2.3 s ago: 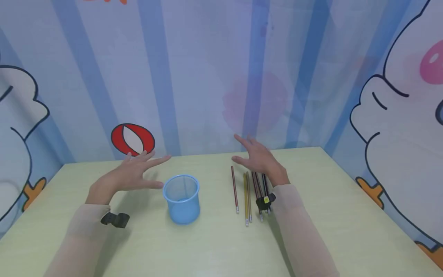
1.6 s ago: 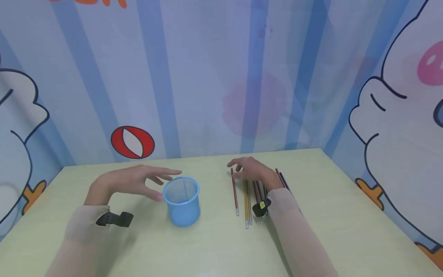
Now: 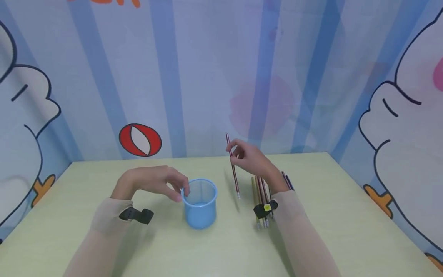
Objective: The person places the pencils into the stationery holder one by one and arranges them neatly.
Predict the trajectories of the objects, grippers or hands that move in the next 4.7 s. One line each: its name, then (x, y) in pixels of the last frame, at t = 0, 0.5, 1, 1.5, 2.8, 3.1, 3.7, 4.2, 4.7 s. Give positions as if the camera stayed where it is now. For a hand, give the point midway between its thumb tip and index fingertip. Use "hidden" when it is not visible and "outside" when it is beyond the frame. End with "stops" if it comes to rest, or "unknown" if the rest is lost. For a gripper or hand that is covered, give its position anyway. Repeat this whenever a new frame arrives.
red striped pencil: (233, 165) (226, 148) (202, 176) (197, 188) (204, 189) stops
yellow pencil: (255, 201) (255, 201) (255, 201) (255, 201) (255, 201) (255, 201) (255, 204) (255, 200) (241, 188)
right hand: (228, 154) (225, 137) (200, 163) (193, 177) (224, 160) (240, 167) (247, 183) (244, 182) (233, 164)

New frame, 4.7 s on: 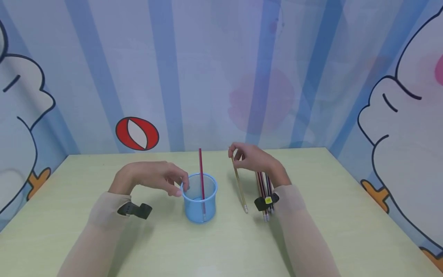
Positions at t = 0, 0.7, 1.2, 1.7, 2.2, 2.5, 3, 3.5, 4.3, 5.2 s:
yellow pencil: (239, 183) (226, 153) (210, 160) (197, 183) stops
red pencil: (262, 192) (262, 192) (262, 192) (262, 192) (262, 192) (262, 192) (262, 192) (262, 192) (259, 194) (248, 177)
right hand: (231, 159) (230, 134) (213, 142) (194, 164) (196, 164) (202, 163) (228, 155) (247, 164) (248, 173) (240, 152)

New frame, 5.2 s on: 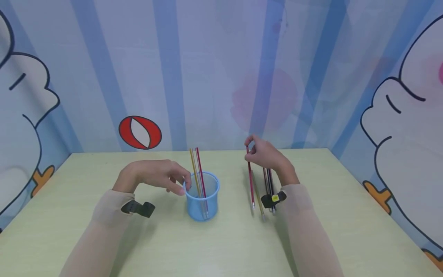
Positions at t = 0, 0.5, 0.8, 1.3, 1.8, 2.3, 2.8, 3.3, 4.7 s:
red pencil: (251, 176) (231, 157) (219, 157) (211, 177) (202, 179) stops
yellow pencil: (258, 195) (258, 195) (258, 195) (258, 195) (258, 195) (258, 195) (258, 195) (258, 195) (244, 174)
right hand: (243, 151) (234, 129) (225, 132) (209, 148) (202, 158) (217, 150) (238, 150) (244, 166) (234, 152)

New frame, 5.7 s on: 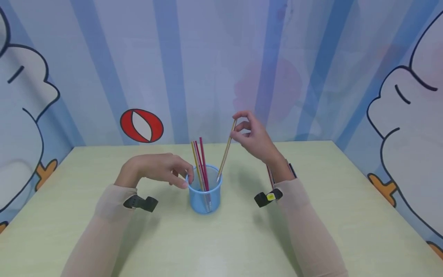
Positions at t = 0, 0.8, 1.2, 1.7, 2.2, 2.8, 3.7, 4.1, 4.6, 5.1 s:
yellow pencil: (226, 151) (207, 175) stops
red striped pencil: (271, 181) (271, 181) (271, 181) (271, 181) (271, 181) (270, 181) (255, 170) (244, 149) (228, 141) (212, 166)
right hand: (230, 127) (205, 153) (214, 153) (234, 145) (252, 148) (254, 160) (241, 151) (239, 130) (229, 125) (210, 146)

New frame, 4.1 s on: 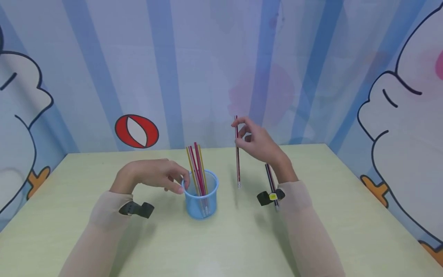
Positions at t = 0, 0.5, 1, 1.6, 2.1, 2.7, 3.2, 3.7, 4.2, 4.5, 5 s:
red striped pencil: (237, 152) (222, 144) (207, 169) (204, 178) stops
black striped pencil: (271, 186) (271, 186) (271, 186) (271, 186) (271, 186) (272, 187) (263, 188) (237, 177) (222, 154) (217, 156) (205, 179)
right hand: (233, 134) (224, 129) (205, 150) (209, 150) (241, 142) (258, 162) (250, 172) (225, 152) (227, 127) (221, 130) (203, 153)

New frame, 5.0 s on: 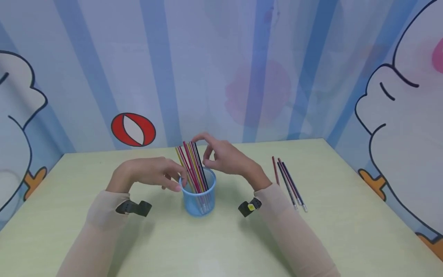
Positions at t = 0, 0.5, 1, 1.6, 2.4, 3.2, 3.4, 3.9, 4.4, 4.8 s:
dark red pencil: (277, 175) (277, 175) (277, 175) (270, 180) (225, 175) (199, 174) stops
right hand: (200, 150) (226, 139) (261, 147) (258, 161) (212, 152) (201, 141) (207, 139) (251, 133) (272, 151) (268, 162)

